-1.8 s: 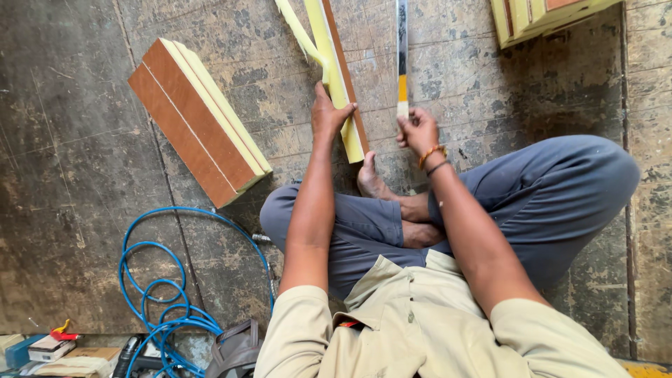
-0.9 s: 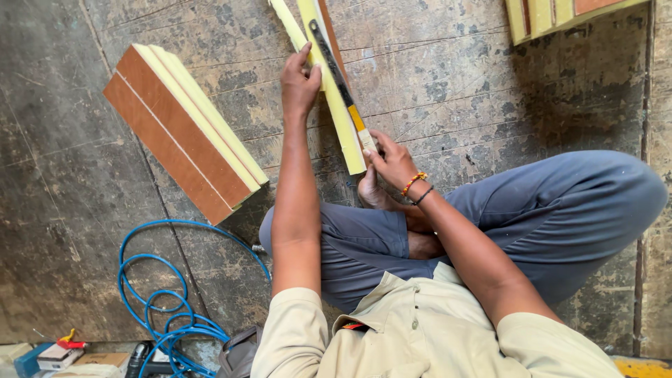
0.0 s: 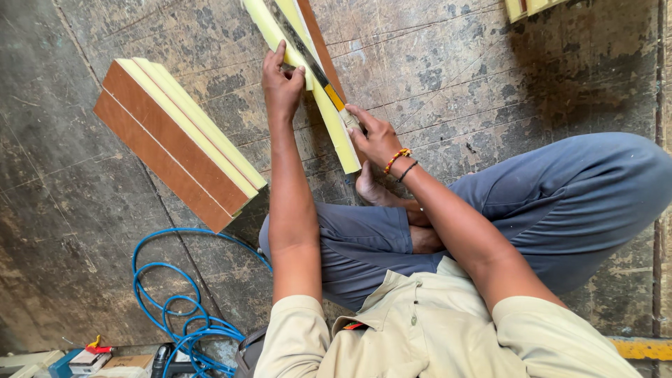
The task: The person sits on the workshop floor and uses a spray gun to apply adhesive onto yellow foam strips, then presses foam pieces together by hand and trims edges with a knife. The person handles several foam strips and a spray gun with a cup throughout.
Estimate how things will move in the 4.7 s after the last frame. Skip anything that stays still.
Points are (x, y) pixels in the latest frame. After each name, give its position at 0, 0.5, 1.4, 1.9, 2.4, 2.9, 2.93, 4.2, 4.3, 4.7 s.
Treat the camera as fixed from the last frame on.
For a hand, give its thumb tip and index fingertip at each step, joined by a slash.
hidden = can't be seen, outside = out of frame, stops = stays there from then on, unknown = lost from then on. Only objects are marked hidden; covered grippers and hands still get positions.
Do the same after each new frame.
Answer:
long blade knife with yellow taped handle: (318, 71) (313, 72) (339, 116) (340, 119) (336, 119) (337, 120) (337, 121) (303, 70) (309, 80) (320, 99)
thin yellow foam strip: (275, 34) (274, 37) (267, 34) (263, 38) stops
left hand: (302, 67)/(282, 34) (300, 69)/(282, 37) (299, 66)/(276, 36) (303, 70)/(274, 35) (299, 70)/(271, 32) (300, 71)/(271, 32) (300, 70)/(270, 31) (290, 77)/(272, 33) stops
right hand: (352, 131)/(348, 105) (351, 131)/(347, 107) (376, 176)/(373, 154) (379, 180)/(376, 157) (379, 184)/(376, 163) (380, 185)/(377, 165) (380, 185)/(377, 164) (341, 131)/(337, 106) (344, 138)/(341, 113) (361, 154)/(353, 132)

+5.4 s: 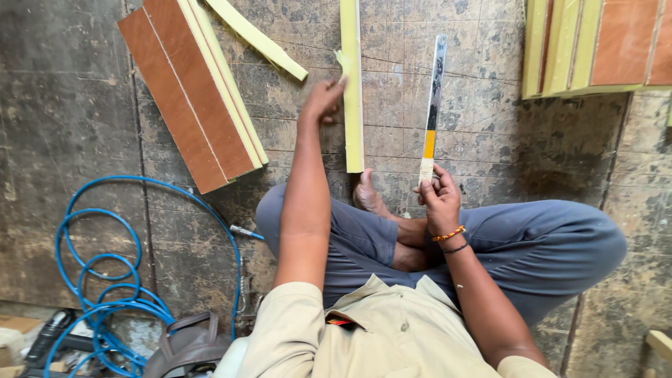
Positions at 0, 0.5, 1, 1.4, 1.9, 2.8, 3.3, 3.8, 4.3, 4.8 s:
long blade knife with yellow taped handle: (434, 108) (448, 114) (439, 105) (443, 103) (443, 106) (412, 76) (409, 48) (411, 50) (399, 85) (391, 96)
brown board padded with yellow foam: (352, 78) (371, 69) (359, 62) (351, 62) (356, 58) (395, 82) (408, 79) (407, 83) (404, 86) (400, 89)
left hand: (351, 73)/(338, 88) (389, 104)/(350, 78) (357, 101)/(337, 57) (383, 90)/(347, 71) (331, 56)/(371, 10) (403, 103)/(380, 66) (392, 78)/(388, 73) (385, 100)/(377, 93) (387, 73)/(388, 70) (387, 75)/(388, 75)
right hand: (422, 180)/(429, 163) (428, 174)/(434, 160) (423, 169)/(427, 156) (426, 168)/(431, 153) (422, 170)/(429, 156) (399, 127)/(408, 108) (400, 87)/(406, 70) (402, 87)/(410, 68) (390, 140)/(401, 121) (386, 149)/(396, 132)

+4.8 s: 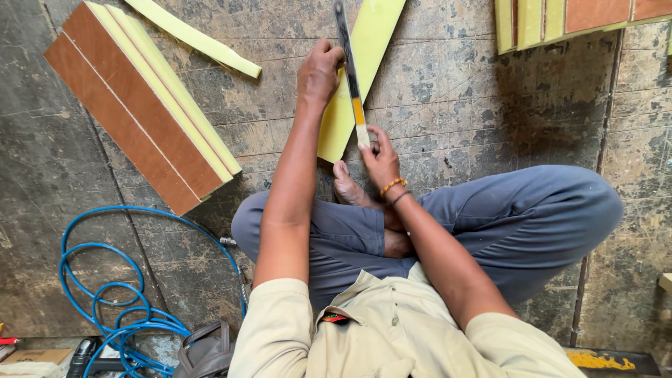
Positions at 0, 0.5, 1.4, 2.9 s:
long blade knife with yellow taped handle: (352, 77) (351, 88) (346, 91) (338, 100)
brown board padded with yellow foam: (360, 67) (359, 71) (359, 79) (357, 82)
left hand: (344, 54)/(344, 54) (345, 56)/(345, 59) (315, 70)/(323, 78) (332, 92)/(327, 93)
right hand: (357, 136)/(365, 115) (359, 150)/(367, 131) (357, 146)/(361, 125) (359, 156)/(363, 137)

